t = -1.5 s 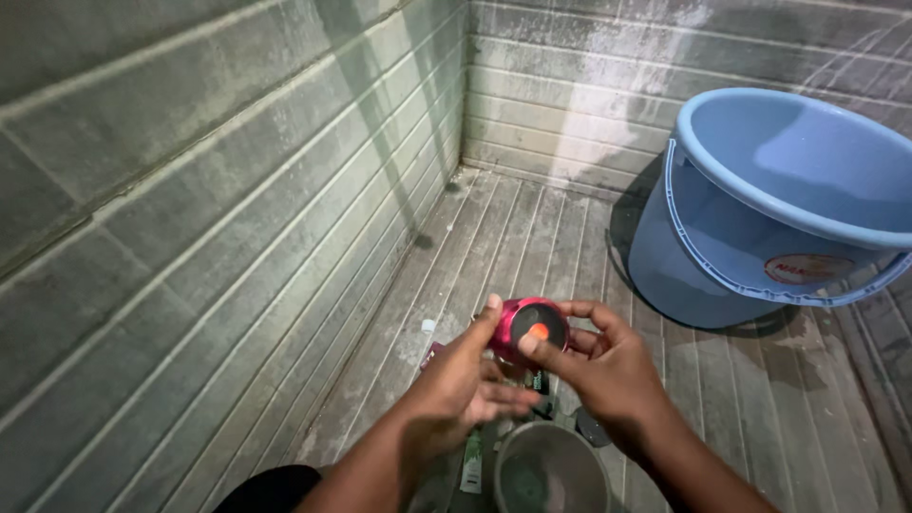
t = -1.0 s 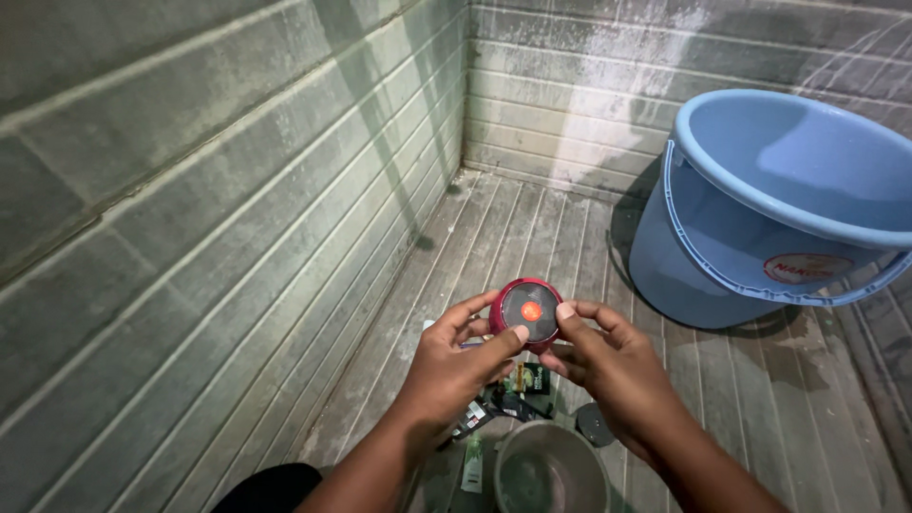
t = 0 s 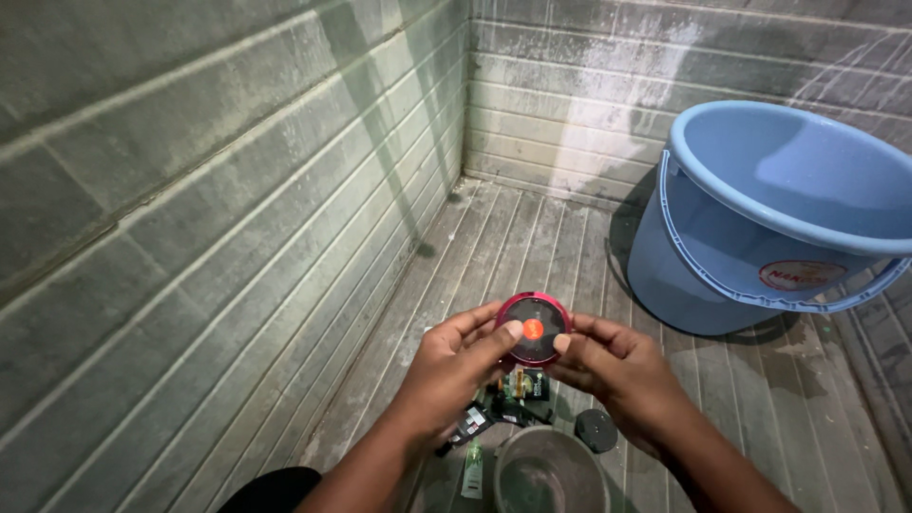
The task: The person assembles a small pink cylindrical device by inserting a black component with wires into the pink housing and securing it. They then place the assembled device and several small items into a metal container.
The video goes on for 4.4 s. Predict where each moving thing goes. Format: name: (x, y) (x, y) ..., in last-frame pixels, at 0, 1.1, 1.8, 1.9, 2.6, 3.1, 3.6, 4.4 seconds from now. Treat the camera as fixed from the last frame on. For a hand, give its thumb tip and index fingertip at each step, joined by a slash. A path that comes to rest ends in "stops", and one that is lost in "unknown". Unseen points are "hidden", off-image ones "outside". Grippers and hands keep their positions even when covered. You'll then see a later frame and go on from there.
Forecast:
pink cylindrical speaker housing: (532, 329) (530, 343) (523, 356) (523, 357) (527, 343) (523, 339) stops
left hand: (508, 329)/(507, 305) (542, 378)/(508, 307) (530, 381)/(509, 315) (528, 384)/(506, 317) (525, 375)/(506, 309) (519, 355)/(504, 311) (510, 346)/(513, 315) (501, 325)/(500, 322)
right hand: (569, 340)/(554, 324) (564, 317)/(532, 355) (549, 332)/(533, 368) (548, 332)/(528, 369) (557, 307)/(523, 350) (576, 294)/(524, 347) (551, 341)/(528, 357) (553, 353)/(537, 339)

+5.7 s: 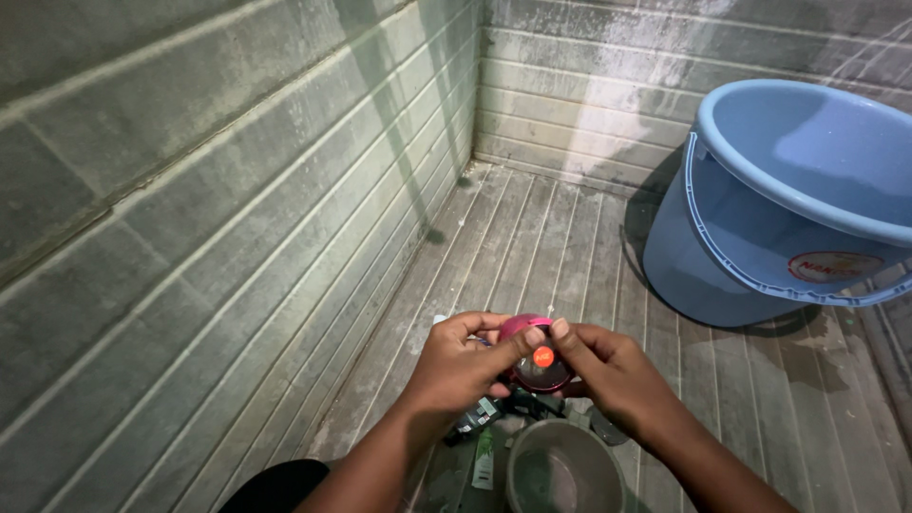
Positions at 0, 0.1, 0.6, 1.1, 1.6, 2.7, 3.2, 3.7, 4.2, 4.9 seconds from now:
pink cylindrical speaker housing: (537, 352) (540, 350) (531, 330) (541, 350) (541, 348) (543, 337) (539, 337) (539, 339) (555, 321) (514, 315)
left hand: (532, 338)/(515, 330) (524, 327)/(516, 325) (551, 370)/(512, 307) (557, 391)/(517, 307) (545, 338)/(538, 334) (520, 324)/(522, 321) (517, 339)/(524, 314) (516, 343)/(516, 313) (530, 328)/(525, 299) (476, 293)/(509, 305)
right hand: (562, 322)/(541, 348) (567, 320)/(539, 354) (563, 314)/(530, 357) (566, 321)/(541, 339) (573, 312)/(538, 348) (575, 314)/(541, 345) (573, 330)/(544, 339) (572, 353)/(543, 340) (597, 331)/(567, 319) (547, 376)/(546, 323)

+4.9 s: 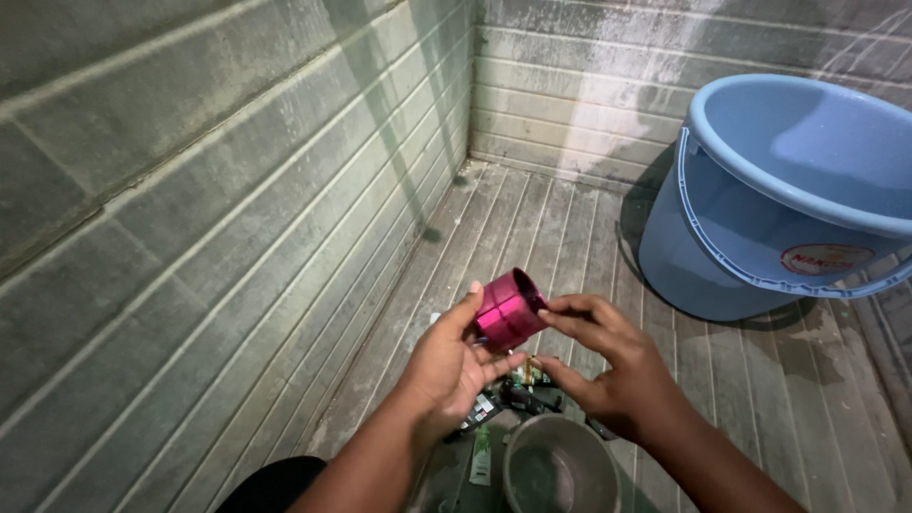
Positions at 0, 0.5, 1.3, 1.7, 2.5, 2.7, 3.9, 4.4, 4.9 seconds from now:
pink cylindrical speaker housing: (507, 309) (481, 335) (474, 336) (475, 334) (494, 342) (505, 344) (510, 356) (512, 339) (512, 349)
black round speaker base with wires: (601, 425) (601, 425) (595, 412) (601, 369) (289, 309) (377, 299) hidden hidden hidden
left hand: (469, 288)/(503, 300) (448, 296)/(484, 302) (442, 296)/(475, 305) (443, 297)/(477, 305) (462, 315)/(505, 315) (472, 320)/(520, 329) (488, 325)/(521, 338) (478, 298)/(517, 320) (487, 303)/(521, 328)
right hand: (541, 370)/(540, 317) (602, 409)/(609, 376) (585, 443)/(588, 395) (592, 395)/(604, 355) (586, 325)/(577, 284) (624, 297)/(594, 275) (539, 379)/(574, 316) (575, 348)/(588, 287) (542, 382)/(541, 302)

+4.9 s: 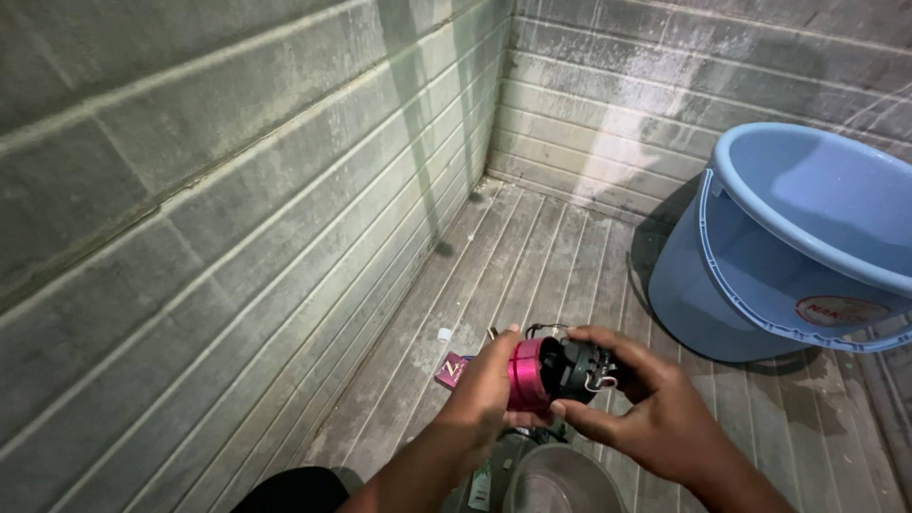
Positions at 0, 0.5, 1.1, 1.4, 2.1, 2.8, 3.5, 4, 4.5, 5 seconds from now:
pink cylindrical speaker housing: (532, 375) (526, 374) (528, 363) (529, 370) (535, 374) (537, 373) (546, 366) (550, 363) (556, 361) (533, 343)
black round speaker base with wires: (581, 370) (574, 366) (582, 361) (581, 374) (583, 378) (579, 372) (592, 376) (598, 371) (608, 369) (650, 351)
left hand: (511, 328)/(540, 354) (536, 329)/(542, 353) (528, 317)/(539, 337) (540, 326)/(543, 343) (540, 334)/(544, 337) (523, 334)/(539, 336) (571, 413)/(537, 325) (567, 408)/(543, 324) (578, 378)/(555, 319) (506, 323)/(556, 333)
right hand: (564, 412)/(566, 332) (558, 409)/(582, 300) (570, 402)/(580, 328) (571, 420)/(565, 338) (563, 422)/(555, 336) (569, 418)/(568, 323) (583, 420)/(572, 328) (586, 413)/(580, 328) (601, 413)/(597, 327) (661, 380)/(652, 301)

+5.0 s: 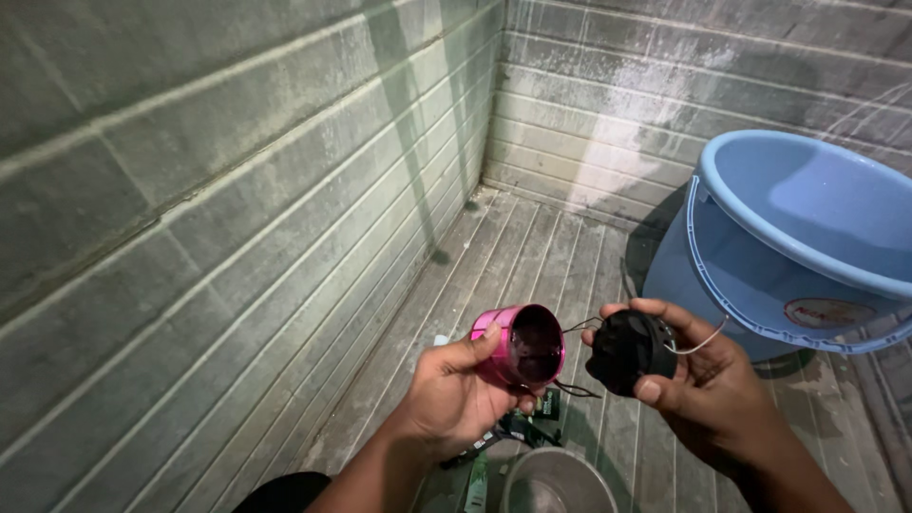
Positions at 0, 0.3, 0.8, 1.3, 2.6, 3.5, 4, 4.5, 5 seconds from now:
pink cylindrical speaker housing: (519, 346) (521, 348) (533, 354) (535, 353) (532, 354) (528, 346) (542, 359) (537, 347) (539, 355)
black round speaker base with wires: (631, 352) (623, 352) (628, 351) (628, 348) (628, 331) (598, 346) (594, 359) (634, 345) (646, 340)
left hand: (492, 327)/(541, 337) (488, 326)/(538, 315) (492, 327)/(547, 313) (499, 326)/(548, 311) (508, 333)/(539, 315) (551, 374)/(531, 312) (560, 399)/(543, 323) (539, 374)/(534, 309) (531, 359)/(547, 319)
right hand: (642, 380)/(633, 303) (630, 384)/(625, 307) (637, 381)/(632, 304) (638, 376)/(630, 301) (635, 358)/(637, 288) (593, 382)/(591, 308) (593, 399)/(582, 321) (658, 373)/(635, 297) (683, 360)/(647, 287)

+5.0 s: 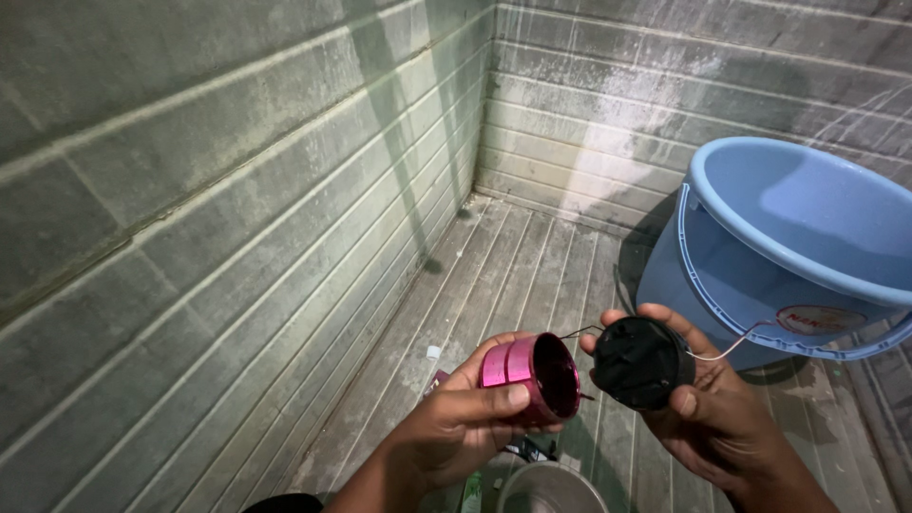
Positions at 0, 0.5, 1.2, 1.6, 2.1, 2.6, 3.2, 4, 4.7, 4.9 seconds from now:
pink cylindrical speaker housing: (530, 379) (532, 387) (528, 391) (524, 400) (531, 380) (541, 367) (550, 377) (547, 391) (535, 394) (538, 396)
black round speaker base with wires: (641, 363) (628, 371) (594, 391) (579, 402) (599, 374) (617, 360) (610, 370) (597, 394) (582, 398) (582, 397)
left hand: (521, 385)/(539, 340) (521, 376)/(559, 357) (522, 361)/(564, 369) (522, 358)/(559, 392) (528, 357)/(537, 357) (544, 408)/(504, 306) (560, 421)/(536, 331) (547, 430)/(538, 359) (551, 426)/(530, 358) (558, 427)/(529, 357)
right hand: (679, 386)/(642, 308) (652, 399)/(626, 318) (589, 443)/(581, 349) (577, 458)/(562, 369) (600, 423)/(598, 342) (612, 401)/(614, 322) (603, 413)/(601, 333) (585, 444)/(572, 358) (564, 456)/(552, 366) (564, 453)/(551, 358)

